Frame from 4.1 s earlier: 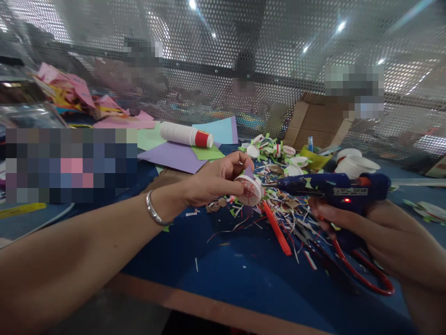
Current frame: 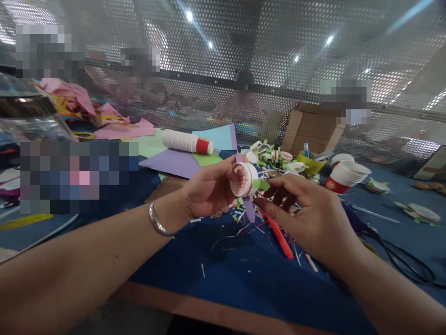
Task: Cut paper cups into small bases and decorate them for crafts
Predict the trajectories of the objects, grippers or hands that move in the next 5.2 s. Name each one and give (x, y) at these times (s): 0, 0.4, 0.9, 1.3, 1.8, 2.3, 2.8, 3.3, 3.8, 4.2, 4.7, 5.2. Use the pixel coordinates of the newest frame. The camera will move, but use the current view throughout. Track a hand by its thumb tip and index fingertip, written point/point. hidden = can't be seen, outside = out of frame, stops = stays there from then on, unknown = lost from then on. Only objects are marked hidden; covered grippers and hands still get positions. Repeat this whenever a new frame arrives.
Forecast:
paper cup turtle with red grid shell and purple head: (243, 180) (242, 177) (245, 195) (248, 206) (248, 212) (249, 215) (249, 214) (250, 214) (252, 203) (255, 192) stops
left hand: (244, 179)/(247, 165) (243, 177)/(245, 167) (245, 197)/(251, 182) (247, 208)/(259, 190) (251, 214)/(262, 195) (249, 216)/(262, 196) (250, 216)/(262, 196) (253, 216)/(263, 196) (252, 206)/(259, 185) (258, 194)/(258, 178) (265, 197)/(250, 183) (264, 193)/(249, 181)
right hand: (258, 201)/(262, 197) (271, 198)/(270, 201) (270, 206)/(277, 217) (263, 227)/(271, 227) (260, 232)/(268, 232) (262, 234)/(269, 237) (263, 234)/(266, 234) (262, 232)/(264, 232) (269, 210)/(271, 217) (278, 190)/(276, 186) (274, 192)/(273, 190) (279, 197)/(274, 186)

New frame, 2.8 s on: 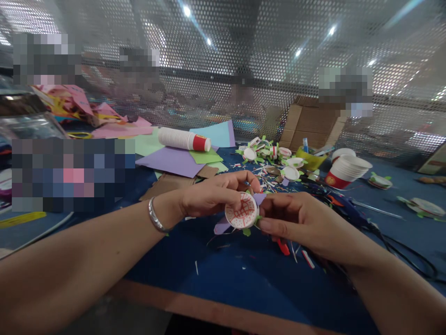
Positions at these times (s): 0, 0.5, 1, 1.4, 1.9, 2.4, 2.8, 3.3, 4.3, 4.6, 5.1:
paper cup turtle with red grid shell and purple head: (242, 210) (243, 211) (246, 200) (249, 188) (253, 189) (252, 186) (252, 181) (252, 183) (260, 182) (252, 197) (253, 203)
left hand: (243, 213)/(256, 193) (246, 213)/(257, 192) (245, 203)/(253, 181) (251, 190)/(252, 174) (259, 193)/(244, 179) (258, 189)/(243, 177) (258, 184)/(243, 174) (258, 183)/(242, 174) (257, 174)/(251, 175) (262, 180)/(250, 185) (262, 190)/(253, 193)
right hand: (256, 231)/(260, 231) (255, 229)/(258, 229) (262, 207)/(265, 213) (272, 185)/(271, 182) (268, 188)/(268, 186) (273, 193)/(268, 182) (273, 189)/(272, 177) (272, 190)/(270, 191) (270, 190)/(270, 184) (263, 202)/(264, 195) (264, 204)/(264, 199)

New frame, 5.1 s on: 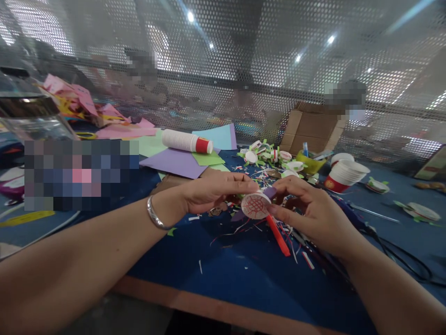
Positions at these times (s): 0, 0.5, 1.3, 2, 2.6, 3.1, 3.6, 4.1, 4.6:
paper cup turtle with red grid shell and purple head: (256, 205) (256, 195) (256, 182) (256, 189) (254, 184) (253, 177) (256, 181) (259, 190) (271, 185)
left hand: (265, 192)/(255, 194) (263, 198)/(250, 192) (260, 188)/(250, 175) (261, 196)/(251, 173) (259, 192)/(250, 172) (259, 184)/(248, 172) (261, 188)/(251, 175) (272, 196)/(255, 182) (234, 156)/(225, 156)
right hand: (267, 206)/(266, 201) (278, 185)/(276, 187) (260, 202)/(262, 211) (279, 194)/(266, 180) (279, 193)/(274, 179) (275, 195)/(270, 184) (271, 197)/(272, 180) (264, 204)/(268, 179) (268, 197)/(277, 178)

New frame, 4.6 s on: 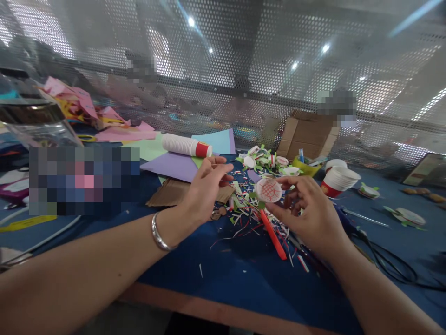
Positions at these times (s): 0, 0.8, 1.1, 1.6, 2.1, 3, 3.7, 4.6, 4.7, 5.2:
paper cup turtle with red grid shell and purple head: (268, 191) (245, 249) (246, 249) (250, 211) (256, 201) (258, 198) (265, 186) (251, 179) (255, 183) (251, 178)
left hand: (234, 163)/(225, 163) (257, 205)/(250, 195) (252, 285)/(254, 239) (245, 220)/(270, 191) (251, 217)/(279, 167) (262, 215)/(273, 150) (268, 193)/(263, 191) (259, 187)/(252, 182) (258, 187)/(252, 182) (256, 183)/(250, 181)
right hand: (266, 202)/(275, 184) (265, 261)/(257, 235) (269, 255)/(268, 249) (274, 227)/(275, 233) (277, 216)/(282, 223) (274, 208)/(275, 215) (272, 201)/(273, 207) (265, 203)/(267, 210) stops

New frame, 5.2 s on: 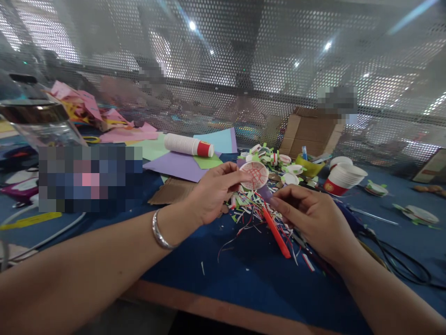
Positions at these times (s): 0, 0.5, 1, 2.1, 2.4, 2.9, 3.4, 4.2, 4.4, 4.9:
paper cup turtle with red grid shell and purple head: (254, 176) (256, 175) (252, 175) (246, 183) (262, 165) (270, 172) stops
white paper cup turtle with green legs: (252, 158) (252, 158) (252, 158) (252, 158) (252, 158) (252, 156) (259, 146) (260, 152) (258, 152) hidden
left hand: (258, 180)/(252, 178) (256, 175)/(248, 176) (257, 176)/(248, 178) (253, 173)/(246, 181) (266, 160)/(261, 166) (256, 155)/(255, 148) (263, 147)/(260, 147) (265, 164)/(263, 159) (259, 159)/(258, 153) (266, 162)/(264, 157)
right hand: (267, 201)/(269, 207) (268, 201)/(270, 208) (268, 201)/(270, 210) (268, 207)/(269, 217) (265, 215)/(266, 225) (259, 224)/(261, 233) (255, 230)/(258, 236) (255, 237)/(259, 241) stops

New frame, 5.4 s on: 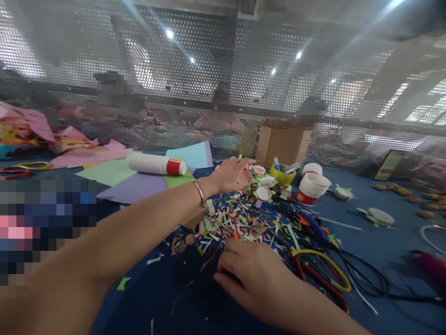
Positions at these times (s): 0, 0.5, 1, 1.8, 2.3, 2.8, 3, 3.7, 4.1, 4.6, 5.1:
paper cup turtle with red grid shell and purple head: (244, 178) (233, 166) (229, 170) stops
left hand: (244, 185)/(253, 164) (234, 173)/(237, 148) (259, 183)/(257, 173) (266, 188)/(263, 180) (248, 157)/(245, 154) (235, 145)/(232, 145) (227, 160)/(223, 158) (215, 174)/(212, 169) (218, 182)/(215, 175) (198, 177)/(201, 175) (132, 234)/(140, 231)
right hand: (218, 276)/(224, 280) (221, 264)/(226, 270) (222, 265)/(226, 272) (222, 269)/(229, 275) (223, 269)/(229, 275) (223, 272)/(229, 276) (221, 273)/(228, 279) (223, 276)/(227, 280) (224, 260)/(228, 264) (229, 251)/(233, 257) (236, 240)/(243, 249)

